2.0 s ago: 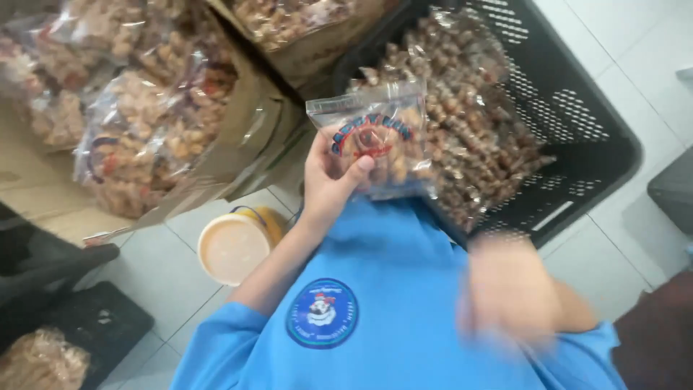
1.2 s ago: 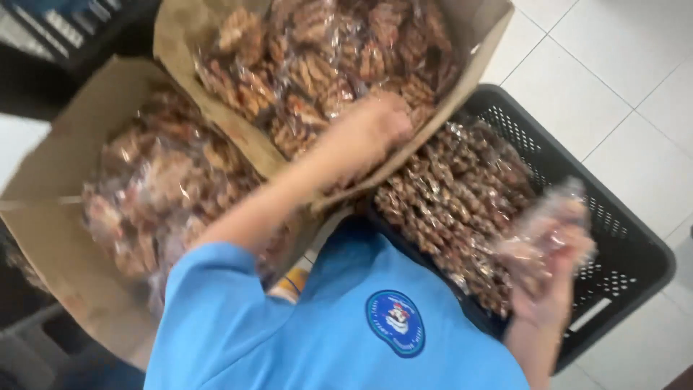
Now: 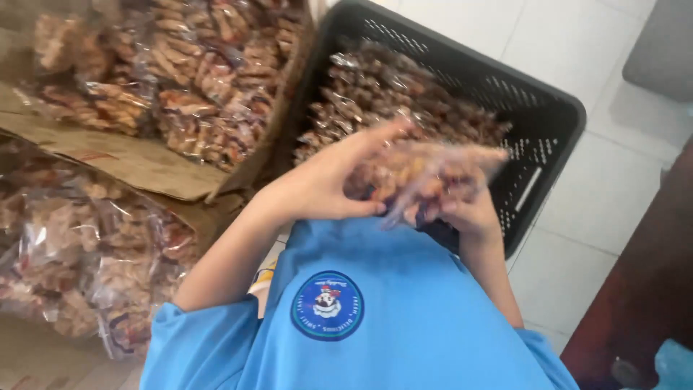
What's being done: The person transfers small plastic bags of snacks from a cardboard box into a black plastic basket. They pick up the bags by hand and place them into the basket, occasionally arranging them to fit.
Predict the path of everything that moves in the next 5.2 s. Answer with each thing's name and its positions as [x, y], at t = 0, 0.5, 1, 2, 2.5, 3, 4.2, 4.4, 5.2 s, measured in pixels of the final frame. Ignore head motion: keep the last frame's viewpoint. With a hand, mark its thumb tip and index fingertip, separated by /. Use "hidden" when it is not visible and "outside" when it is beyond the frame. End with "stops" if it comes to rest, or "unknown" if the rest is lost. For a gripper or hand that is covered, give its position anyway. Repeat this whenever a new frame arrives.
clear bag of twisted snacks: [449, 181] [549, 184] [520, 200] [535, 230] [525, 199] [461, 185] [502, 199] [458, 199] [437, 206]
clear bag of twisted snacks: [390, 173] [415, 167] [398, 178] [448, 220] [415, 189] [381, 145] [429, 179] [436, 175] [445, 188]
left hand: [384, 210]/[413, 140] [401, 182]/[396, 138] [391, 167]/[392, 161] [437, 198]/[440, 186] [393, 221]/[412, 163] [369, 165]/[361, 144] [425, 185]/[415, 160] [430, 200]/[429, 170] [434, 225]/[431, 161]
right hand: [454, 204]/[452, 182] [549, 213]/[538, 188] [531, 219]/[515, 212] [531, 253]/[532, 214] [524, 223]/[529, 198] [476, 195]/[469, 189] [535, 193]/[492, 183] [463, 203]/[456, 151] [419, 225]/[429, 185]

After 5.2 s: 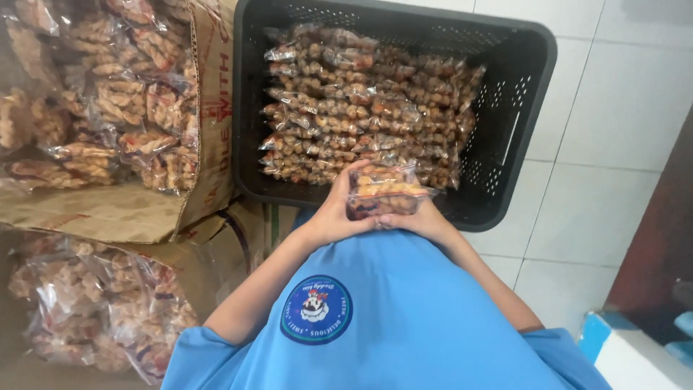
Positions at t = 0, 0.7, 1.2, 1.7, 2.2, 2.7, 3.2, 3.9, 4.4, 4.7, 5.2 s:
clear bag of twisted snacks: [387, 200] [401, 71] [399, 82] [399, 87] [399, 87] [399, 87] [399, 87] hidden hidden hidden hidden
clear bag of twisted snacks: [387, 182] [403, 59] [401, 71] [402, 74] [402, 74] [402, 74] [402, 74] hidden hidden hidden hidden
clear bag of twisted snacks: hidden hidden hidden hidden hidden hidden hidden hidden [138, 115] [51, 57] [98, 68]
left hand: [384, 223]/[369, 155] [330, 226]/[303, 197] [299, 174]/[281, 161] [298, 179]/[299, 173] [302, 179]/[303, 176] [303, 178]/[304, 176] [302, 179]/[302, 178] [106, 111]/[120, 105] [124, 98]/[139, 98] [57, 68]/[47, 35] [229, 154]/[226, 124]
right hand: [377, 221]/[383, 175] [380, 104]/[382, 70] [381, 91]/[399, 76] [383, 115]/[399, 63] [386, 194]/[365, 171] [385, 177]/[366, 167] [380, 140]/[384, 102] [384, 111]/[376, 104] [223, 110]/[210, 110] [26, 84]/[67, 10] [36, 64]/[115, 32]

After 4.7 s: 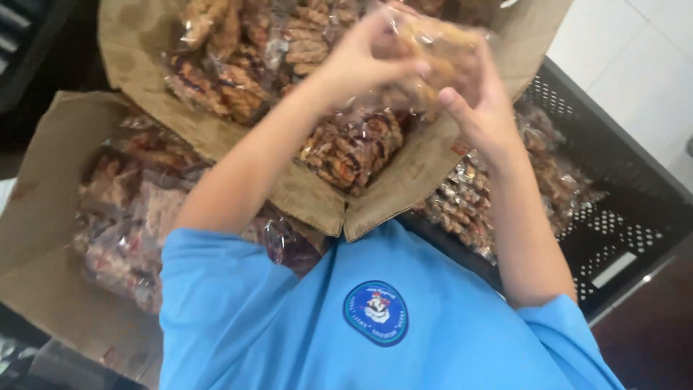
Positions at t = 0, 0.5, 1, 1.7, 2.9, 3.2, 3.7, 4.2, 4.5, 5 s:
clear bag of twisted snacks: [433, 56] [541, 128] [522, 175] [535, 242] [672, 313] [664, 312] [673, 303] [650, 302] [642, 316] [667, 324]
clear bag of twisted snacks: hidden [373, 141] [417, 120] [488, 182] [490, 235] [531, 272] [504, 259] [511, 239] [523, 239] [535, 256]
left hand: [425, 67]/[419, 22] [376, 157]/[386, 128] [422, 117]/[419, 112] [488, 228]/[483, 199] [470, 204]/[497, 218] [511, 245]/[539, 241] [488, 242]/[500, 225] [494, 213]/[515, 208] [516, 209]/[527, 210] [528, 234]/[536, 226]
right hand: [442, 91]/[482, 28] [577, 136]/[527, 82] [558, 160]/[521, 129] [578, 267]/[525, 236] outside/[677, 289] outside/[682, 281] [685, 340]/outside [654, 336]/outside [648, 355]/outside [679, 365]/outside

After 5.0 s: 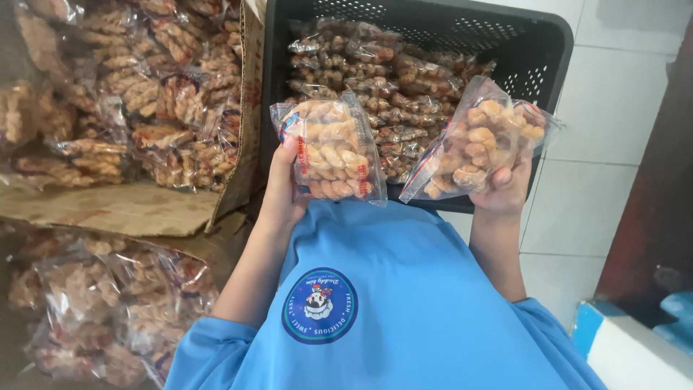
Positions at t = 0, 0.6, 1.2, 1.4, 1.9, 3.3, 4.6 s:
clear bag of twisted snacks: [482, 143] [503, 113] [392, 152] [381, 138] [448, 166] [424, 115] [443, 48]
clear bag of twisted snacks: [330, 149] [356, 166] [332, 131] [331, 121] [347, 127] [415, 102] [435, 41]
left hand: [291, 133]/[320, 123] [371, 190]/[347, 144] [348, 157]/[330, 130] [339, 145]/[325, 114] [337, 131]/[339, 128] [421, 124]/[399, 83] [436, 73]/[414, 64]
right hand: [507, 176]/[533, 106] [529, 142]/[534, 78] [391, 182]/[405, 122] [373, 160]/[388, 118] [450, 173]/[437, 141] [404, 140]/[439, 91] [455, 67]/[459, 23]

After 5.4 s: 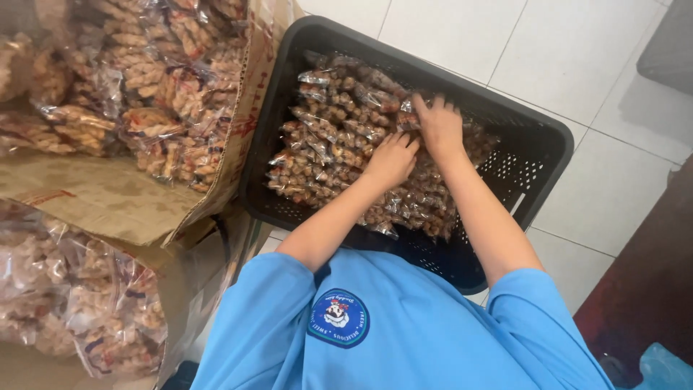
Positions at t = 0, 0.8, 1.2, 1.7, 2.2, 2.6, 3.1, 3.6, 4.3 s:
left hand: [416, 158]/[417, 141] [416, 137]/[424, 104] [416, 127]/[425, 107] [419, 135]/[435, 113] [417, 143]/[433, 120] [388, 205]/[410, 185] [385, 214]/[406, 198] [376, 217]/[397, 199] [242, 135]/[244, 116]
right hand: [416, 124]/[416, 96] [431, 127]/[433, 110] [439, 137]/[460, 130] [425, 134]/[424, 134] [452, 148]/[439, 138] [463, 173]/[428, 168] [394, 201]/[396, 197] [377, 215]/[393, 209] [406, 199]/[420, 195]

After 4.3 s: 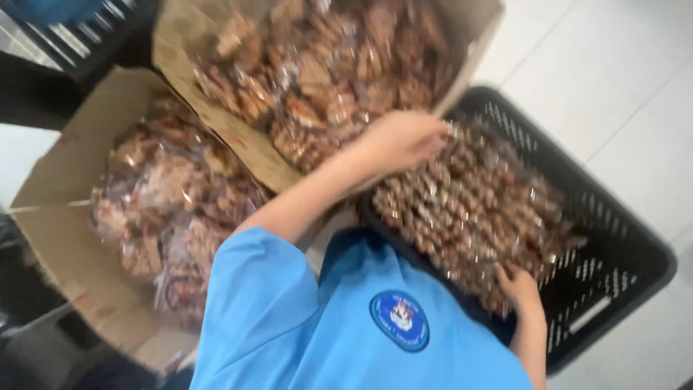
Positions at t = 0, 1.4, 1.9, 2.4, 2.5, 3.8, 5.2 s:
clear bag of twisted snacks: hidden [465, 170] [489, 266] [465, 258] [454, 247] [503, 259] [492, 275]
clear bag of twisted snacks: hidden hidden hidden hidden hidden [432, 213] [482, 269]
left hand: [438, 154]/[453, 141] [452, 223]/[479, 195] [490, 263]/[477, 244] [453, 255]/[468, 205] [414, 187]/[427, 140] [433, 226]/[435, 192] [460, 285]/[488, 219]
right hand: [491, 261]/[500, 262] [511, 237]/[493, 175] [489, 269]/[509, 242] [469, 279]/[468, 223] [440, 248]/[452, 220] [492, 267]/[495, 254] [461, 299]/[513, 271]

